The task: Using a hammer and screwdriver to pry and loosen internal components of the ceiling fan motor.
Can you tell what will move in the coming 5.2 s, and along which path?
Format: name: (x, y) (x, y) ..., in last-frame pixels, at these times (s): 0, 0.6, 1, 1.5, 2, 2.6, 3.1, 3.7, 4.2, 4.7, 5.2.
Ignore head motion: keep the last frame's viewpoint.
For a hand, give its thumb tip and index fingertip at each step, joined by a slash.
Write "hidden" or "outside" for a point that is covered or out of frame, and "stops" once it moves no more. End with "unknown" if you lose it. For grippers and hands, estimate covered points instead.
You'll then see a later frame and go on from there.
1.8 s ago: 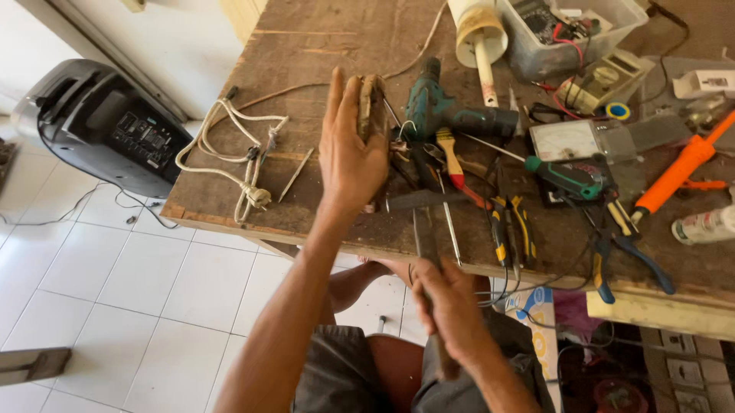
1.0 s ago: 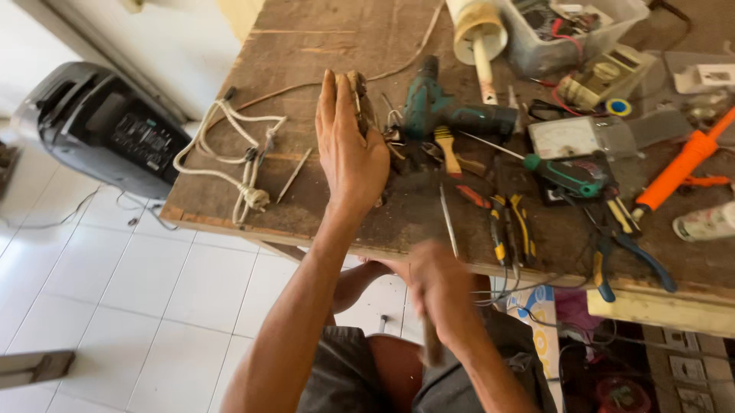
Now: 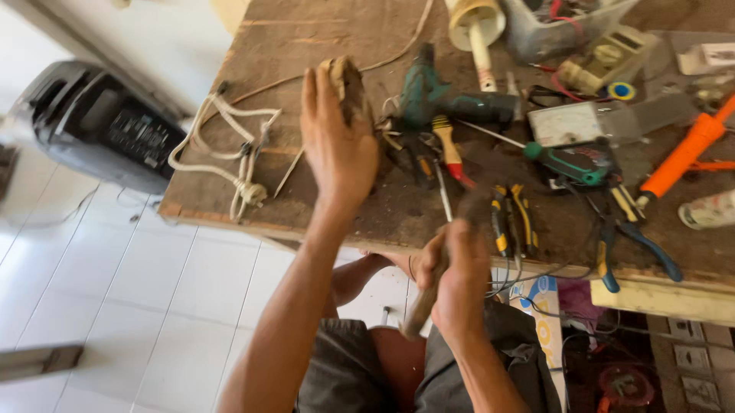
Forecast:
round rusty ceiling fan motor: (357, 122) (359, 143) (356, 144) (353, 139) (359, 138) (357, 138) (365, 139) (365, 130) (363, 134) (363, 136) (359, 123)
hammer with wooden handle: (450, 249) (418, 264) (434, 248) (478, 227) (473, 213) (485, 218) (493, 217) (463, 228) (487, 223) (482, 217) (471, 209)
left hand: (353, 131)/(319, 78) (358, 148)/(333, 83) (359, 128)/(349, 74) (356, 127)/(346, 74) (351, 120)/(342, 66) (353, 118)/(344, 71) (364, 122)/(352, 67) (362, 114)/(353, 63) (355, 108)/(346, 73) (359, 117)/(342, 67) (355, 109)/(337, 62)
right hand: (445, 235)/(431, 259) (413, 258)/(402, 265) (432, 249)/(419, 242) (459, 231)/(446, 242) (455, 221)/(442, 234) (460, 220)/(448, 237) (472, 211)/(459, 230) (474, 222)/(456, 238) (465, 220)/(452, 238) (453, 217)/(445, 229) (447, 210)/(442, 227)

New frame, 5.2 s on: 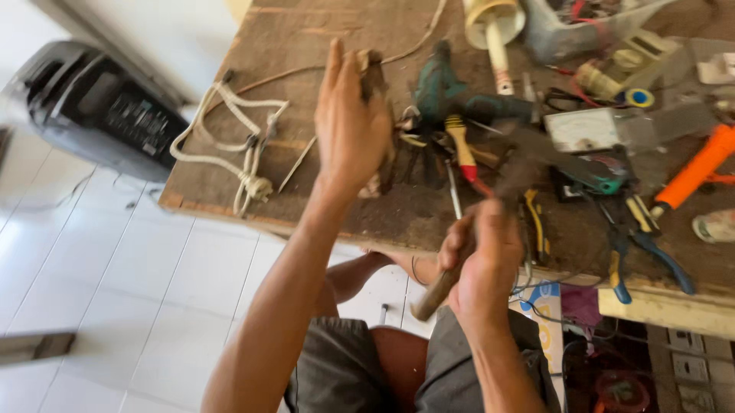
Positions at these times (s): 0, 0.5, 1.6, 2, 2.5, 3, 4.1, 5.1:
round rusty ceiling fan motor: (373, 124) (368, 129) (332, 170) (333, 170) (332, 170) (327, 167) (324, 158) (329, 162)
hammer with wooden handle: (486, 218) (441, 232) (450, 208) (460, 211) stops
green and black screwdriver: (555, 161) (555, 161) (555, 161) (555, 161) (551, 161) (596, 135) (301, 182) (388, 221)
left hand: (370, 110)/(354, 60) (351, 116)/(328, 73) (311, 201)/(269, 195) (311, 200)/(270, 190) (325, 205)/(275, 189) (316, 198)/(276, 182) (315, 193)/(278, 175) (308, 185)/(275, 165)
right hand: (461, 217)/(456, 235) (427, 230)/(424, 247) (446, 226)/(447, 191) (529, 225)/(540, 206) (592, 193)/(612, 173) (627, 129)/(609, 143) (324, 138)/(331, 144) (355, 193)/(359, 202)

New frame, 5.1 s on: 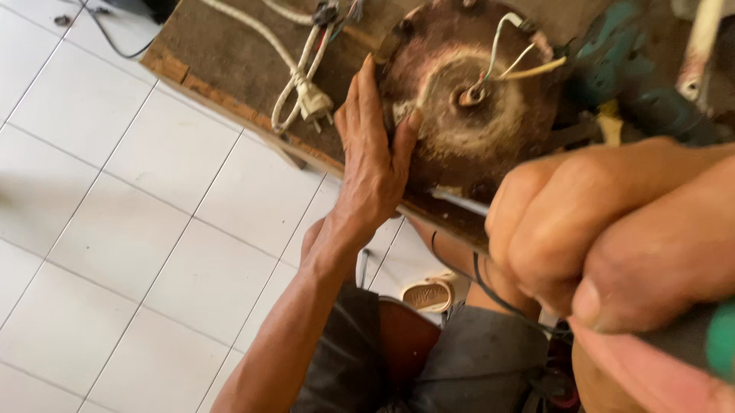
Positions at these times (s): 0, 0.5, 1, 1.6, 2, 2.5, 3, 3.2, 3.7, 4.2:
round rusty ceiling fan motor: (469, 101) (467, 92) (441, 94) (471, 101) (470, 101) (466, 100) (479, 110) stops
green and black screwdriver: (540, 235) (649, 289) outside outside outside outside outside outside outside outside
left hand: (418, 124)/(375, 68) (412, 121)/(368, 67) (405, 127)/(369, 65) (420, 169)/(362, 118) (432, 179)/(375, 129) (413, 170)/(364, 126) (486, 203)/(382, 116) (472, 206)/(374, 103) stops
right hand: (502, 173)/(485, 179) (677, 200)/(570, 214) unknown

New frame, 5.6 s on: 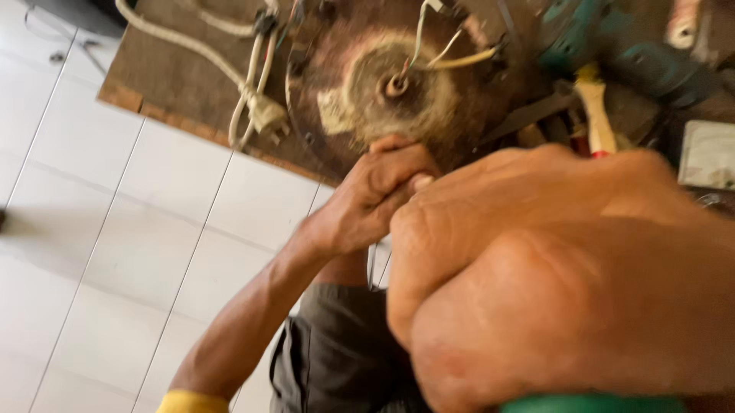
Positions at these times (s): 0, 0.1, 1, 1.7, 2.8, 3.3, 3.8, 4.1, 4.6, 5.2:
round rusty ceiling fan motor: (395, 94) (390, 98) (377, 97) (382, 108) (467, 102) (472, 88) (463, 84) (439, 77) (372, 88) (358, 97)
green and black screwdriver: (528, 356) (560, 347) (540, 315) (574, 308) (544, 292) (562, 292) (567, 278) (588, 271) (679, 163) (605, 112)
left hand: (427, 187)/(428, 200) (433, 194)/(434, 204) (381, 131)/(282, 98) (344, 90)/(312, 48) (462, 81)/(433, 56) (488, 59)/(436, 55) (456, 28)/(414, 38) (419, 31)/(379, 47) (294, 68)/(278, 64) (376, 140)/(355, 93)
right hand: (466, 237)/(427, 244) (501, 284)/(441, 278) (579, 388)/(578, 315) (594, 366)/(583, 297) (536, 325)/(572, 333) (578, 331)/(591, 320) (564, 309)/(576, 317) (585, 309)/(617, 301) (686, 166)/(686, 151) (516, 166)/(547, 172)

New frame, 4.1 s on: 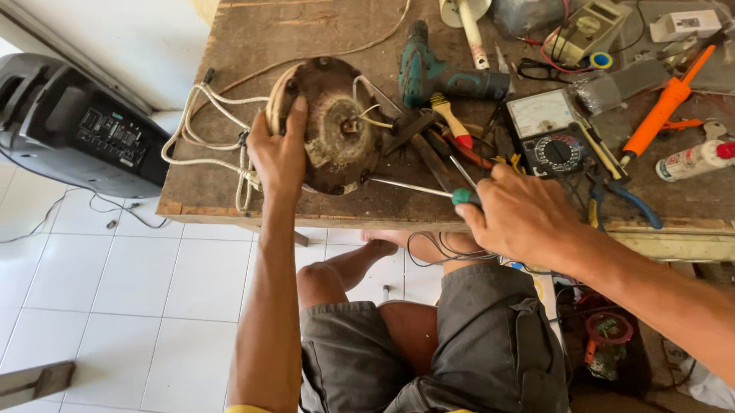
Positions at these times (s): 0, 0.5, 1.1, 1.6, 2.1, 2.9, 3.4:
round rusty ceiling fan motor: (326, 125) (305, 147) (293, 151) (297, 153) (295, 152) (298, 149) (299, 148)
green and black screwdriver: (459, 197) (419, 115) (383, 108) (367, 102) (364, 111) (363, 112) (368, 128)
left hand: (302, 108)/(293, 123) (256, 148)/(252, 154) (312, 170)/(290, 149) (358, 185)/(350, 177) (358, 185)/(346, 181) (350, 192)/(342, 194) (351, 191)/(341, 194)
right hand: (465, 219)/(490, 211) (416, 114)/(422, 110) (363, 146)/(380, 144) (340, 149)/(350, 141) (338, 157)/(349, 148) (340, 167)/(348, 155) (343, 176)/(351, 167)

